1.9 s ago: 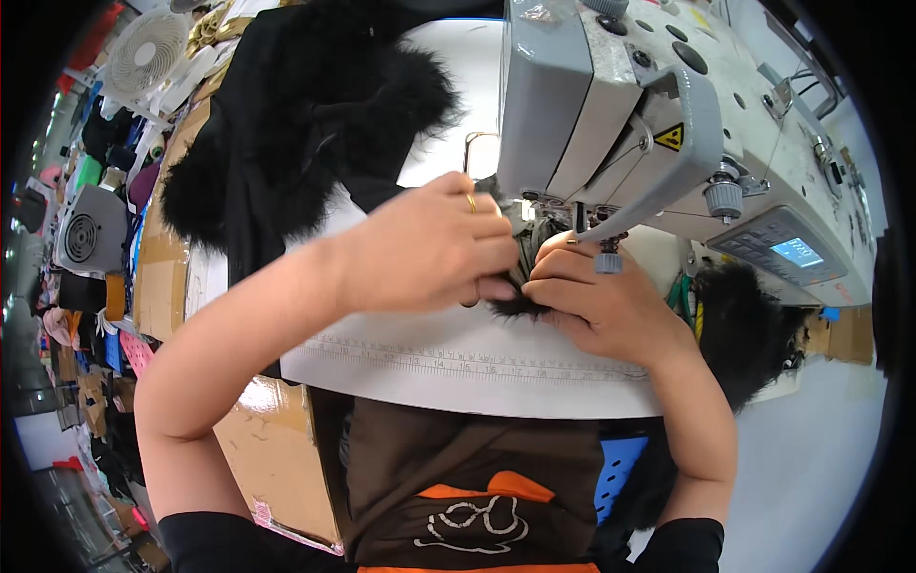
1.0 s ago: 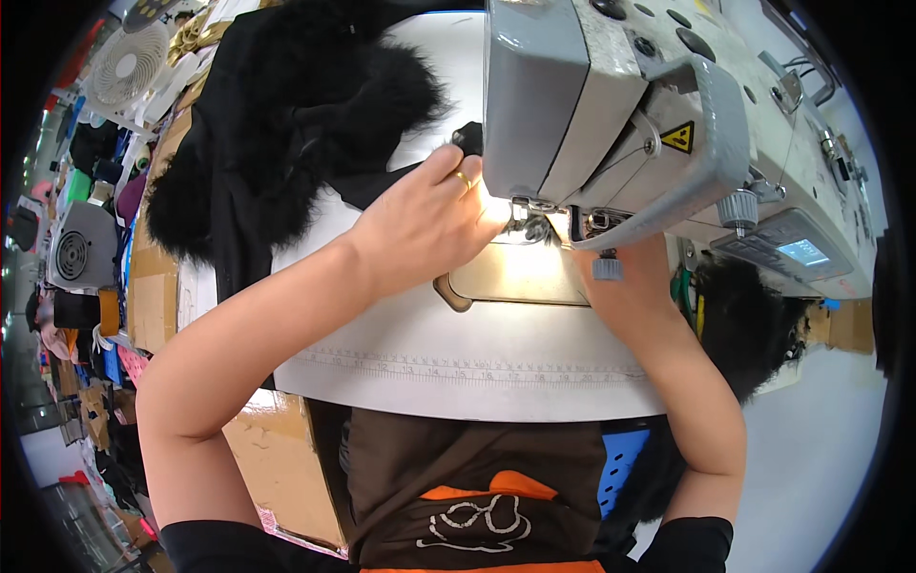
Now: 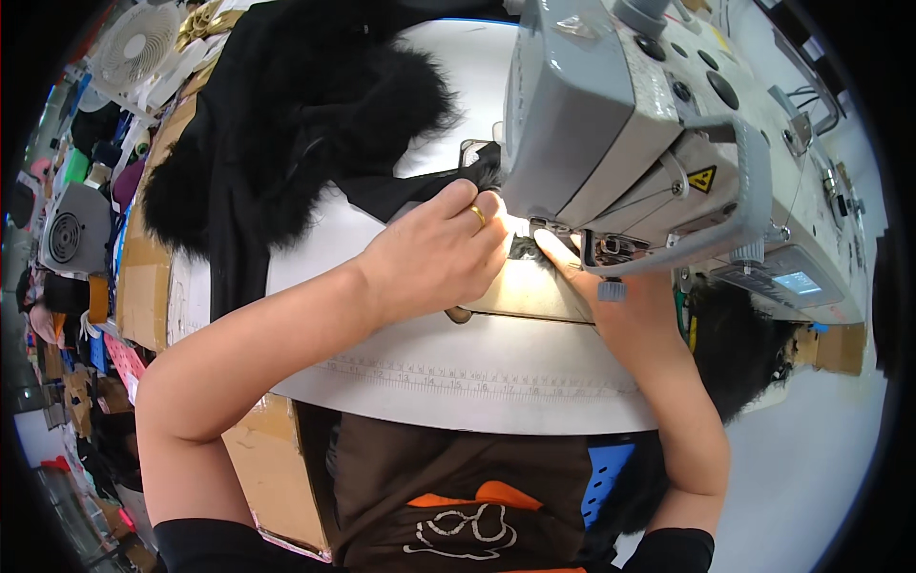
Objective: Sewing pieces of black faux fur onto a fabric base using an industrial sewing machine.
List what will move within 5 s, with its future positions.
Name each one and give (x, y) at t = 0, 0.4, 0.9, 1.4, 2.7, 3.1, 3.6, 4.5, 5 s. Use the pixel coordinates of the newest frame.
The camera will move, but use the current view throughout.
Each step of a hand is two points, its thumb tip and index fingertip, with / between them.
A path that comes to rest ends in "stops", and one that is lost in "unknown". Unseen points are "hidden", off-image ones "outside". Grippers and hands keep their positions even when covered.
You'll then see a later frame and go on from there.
left hand: (466, 250)/(462, 244) (470, 252)/(465, 245) (463, 248)/(454, 251) (485, 323)/(498, 305) (452, 256)/(462, 238) (457, 263)/(448, 254) (459, 257)/(450, 251) (457, 252)/(451, 252) (461, 256)/(458, 251)
right hand: (585, 281)/(579, 265) (587, 290)/(586, 286) (585, 283)/(588, 283) (549, 329)/(539, 293) (564, 278)/(553, 259) (573, 276)/(562, 251) (591, 266)/(563, 245) (595, 274)/(594, 273) (574, 277)/(569, 251)

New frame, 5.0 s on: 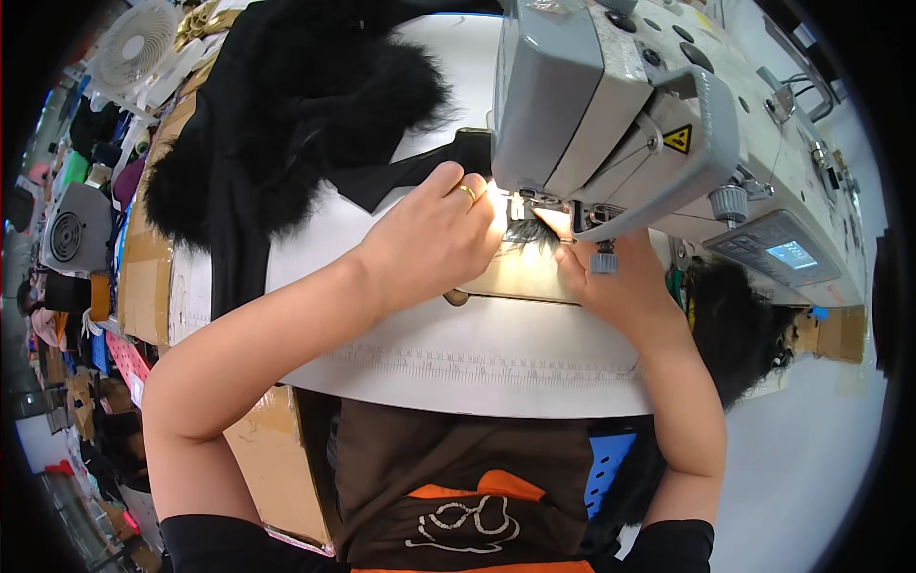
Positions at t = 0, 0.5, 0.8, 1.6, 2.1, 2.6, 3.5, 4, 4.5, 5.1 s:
black fur-trimmed garment: (309, 125) (312, 123) (314, 122) (324, 118) (324, 111) (314, 120) stops
left hand: (458, 241)/(455, 236) (492, 303)/(494, 278) (464, 234)/(478, 226) (464, 267)/(466, 259) (455, 246)/(455, 241) (460, 243)/(457, 242) (460, 243)/(453, 239) (458, 257)/(458, 241) (471, 265)/(476, 251) (468, 254)/(488, 246)
right hand: (572, 261)/(565, 236) (531, 325)/(529, 300) (547, 293)/(540, 275) (534, 285)/(527, 259) (568, 264)/(570, 262) (586, 260)/(588, 269) (595, 261)/(591, 265) (576, 262)/(574, 254) (556, 294)/(526, 269) (567, 272)/(543, 251)

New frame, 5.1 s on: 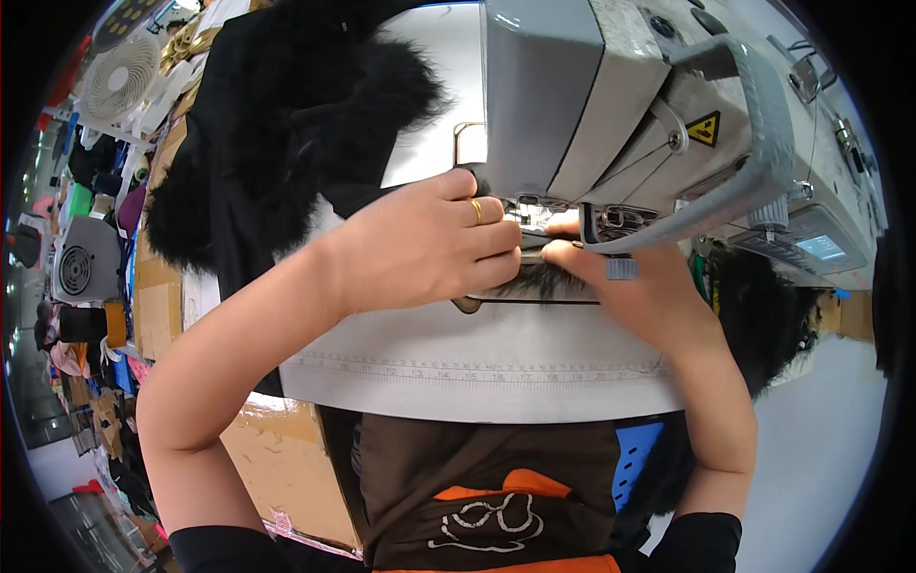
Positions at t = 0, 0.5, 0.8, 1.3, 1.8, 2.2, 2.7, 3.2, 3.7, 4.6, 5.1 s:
black fur-trimmed garment: (305, 133) (310, 131) (307, 134) (313, 131) (308, 130) (304, 134) (300, 135) (303, 133) (305, 132) (305, 137) (269, 168)
left hand: (477, 258)/(497, 248) (487, 292)/(504, 275) (472, 254)/(483, 242) (473, 274)/(484, 258) (470, 249)/(485, 228) (471, 253)/(469, 245) (472, 246)/(484, 218) (466, 263)/(463, 246) (468, 248)/(464, 245) (465, 238)/(465, 234) (361, 283)/(368, 255)
right hand: (583, 268)/(556, 248) (573, 292)/(549, 273) (580, 280)/(549, 271) (580, 272)/(547, 257) (605, 252)/(606, 257) (610, 254)/(607, 259) (604, 254)/(605, 257) (600, 252)/(602, 254) (606, 250)/(607, 254) (613, 247)/(609, 236) (605, 231)/(594, 215)

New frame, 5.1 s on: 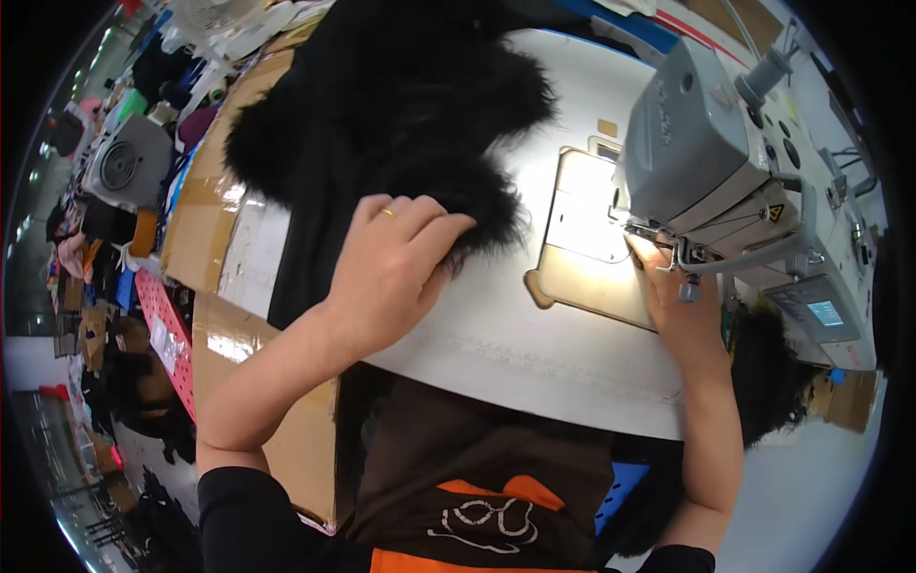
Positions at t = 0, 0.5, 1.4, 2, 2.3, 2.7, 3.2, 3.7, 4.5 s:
black fur-trimmed garment: (394, 122) (380, 147) (377, 157) (457, 142) (446, 138) (399, 150) (381, 167) (365, 174) (361, 192)
black faux fur ring: (761, 351) (761, 351) (761, 351) (754, 359) (745, 343) (629, 397) (554, 389) (720, 343) (557, 378)
left hand: (445, 255)/(465, 230) (473, 424)/(493, 413) (423, 445)/(426, 411) (476, 386)/(482, 358) (479, 375)/(486, 366) (520, 378)/(540, 334) (535, 423)/(547, 407) (511, 401)/(537, 359) (531, 408)/(570, 376)
right hand: (650, 273)/(645, 256) (540, 364)/(544, 335) (478, 466)/(486, 450) (760, 391)/(773, 383) (762, 337)/(765, 343) (658, 412)/(647, 402) (577, 431)/(569, 434) (721, 369)/(708, 358) (545, 418)/(543, 408)

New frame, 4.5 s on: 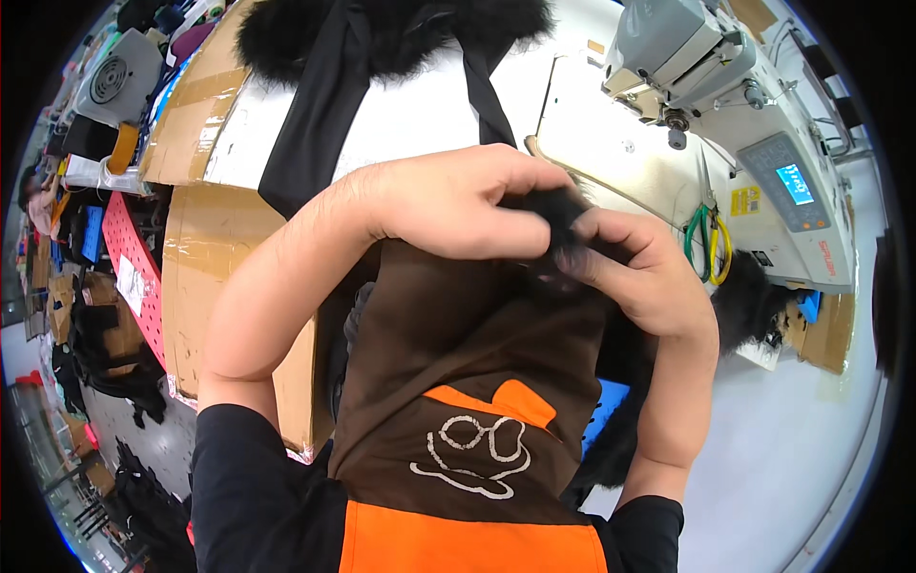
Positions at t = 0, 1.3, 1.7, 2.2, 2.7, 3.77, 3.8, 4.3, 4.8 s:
black fur-trimmed garment: (401, 36) (405, 22) (411, 19) (411, 23) (405, 29) (410, 28) (411, 29) (411, 19) (407, 14)
black faux fur ring: (561, 236) (576, 189) (558, 168) (544, 175) (529, 181) (525, 150) (526, 151) (511, 155) (500, 145)
left hand: (550, 236)/(580, 218) (519, 158)/(552, 117) (501, 149)/(537, 92) (479, 164)/(522, 120) (509, 155)/(510, 138) (497, 181)/(522, 151) (496, 183)/(521, 152) (492, 118)/(501, 112) (515, 116)/(514, 111)
right hand: (560, 256)/(554, 254) (544, 249)/(552, 238) (541, 233)/(546, 218) (534, 239)/(540, 222) (521, 244)/(528, 228) (527, 213)/(531, 193) (527, 216)/(531, 195) (538, 219)/(539, 195) (523, 200)/(519, 171)

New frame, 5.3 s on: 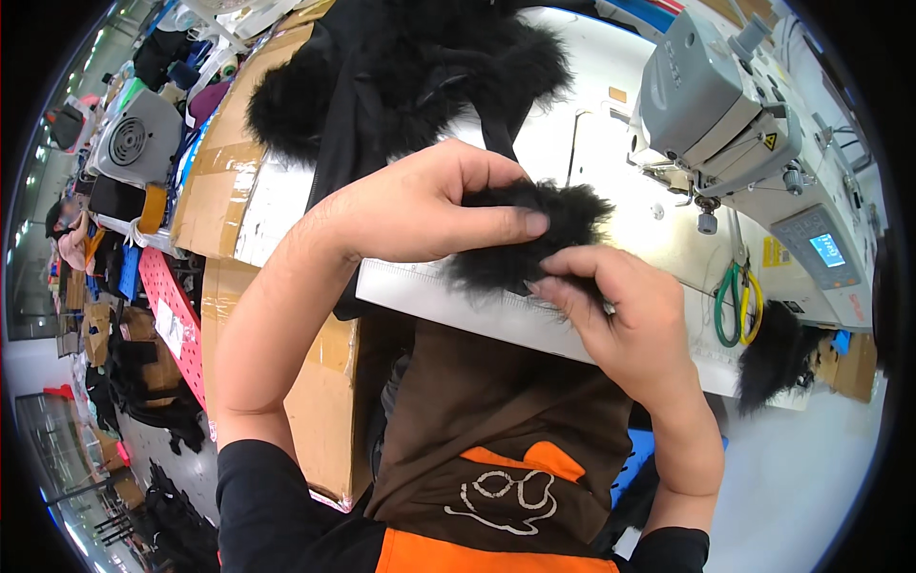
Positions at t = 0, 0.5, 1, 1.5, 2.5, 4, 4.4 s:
black fur-trimmed garment: (415, 97) (424, 96) (424, 108) (433, 103) (449, 71) stops
black faux fur ring: (532, 241) (541, 253) (544, 256) (548, 305) (583, 247) (598, 199) (602, 201)
left hand: (539, 230)/(542, 221) (539, 244)/(535, 245) (534, 259)/(526, 254) (526, 339)/(524, 315) (540, 262)/(568, 240) (574, 196)/(585, 187) (580, 222)/(596, 208)
right hand: (550, 285)/(554, 267) (548, 267)/(563, 251) (560, 256)/(591, 210) (574, 329)/(580, 300) (604, 303)/(595, 280) (636, 236)/(629, 207) (634, 240)/(628, 212)

